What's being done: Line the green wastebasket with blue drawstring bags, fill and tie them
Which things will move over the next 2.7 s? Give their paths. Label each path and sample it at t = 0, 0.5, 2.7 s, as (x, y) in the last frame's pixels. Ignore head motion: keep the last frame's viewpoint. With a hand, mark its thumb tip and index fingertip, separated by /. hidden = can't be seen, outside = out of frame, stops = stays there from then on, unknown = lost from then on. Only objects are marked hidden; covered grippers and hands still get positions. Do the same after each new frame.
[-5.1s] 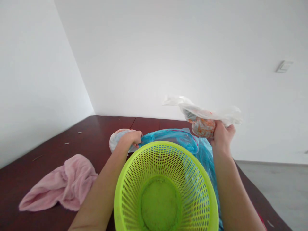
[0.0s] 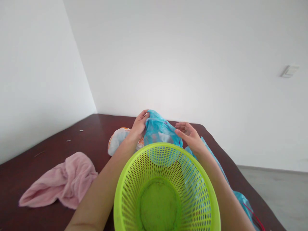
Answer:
blue drawstring bag: (160, 132) (165, 134) (180, 131)
left hand: (150, 112)/(151, 113) (161, 116)/(158, 118) (159, 120)/(156, 119)
right hand: (175, 131)/(178, 125) (173, 130)/(173, 133) (199, 123)/(202, 124)

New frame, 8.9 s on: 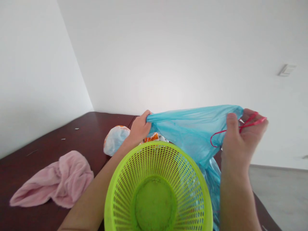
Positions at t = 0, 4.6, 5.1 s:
blue drawstring bag: (195, 130) outside outside
left hand: (148, 122)/(152, 121) outside/(212, 213) outside/(200, 199)

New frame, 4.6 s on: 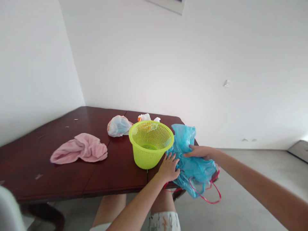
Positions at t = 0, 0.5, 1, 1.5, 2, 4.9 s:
blue drawstring bag: (193, 167) (188, 169) (183, 148) (182, 147) hidden (216, 171)
left hand: (180, 171)/(180, 160) (177, 167)/(174, 155) (179, 165)/(176, 153) (181, 177)/(176, 162) (171, 187)/(171, 171) outside/(198, 199)

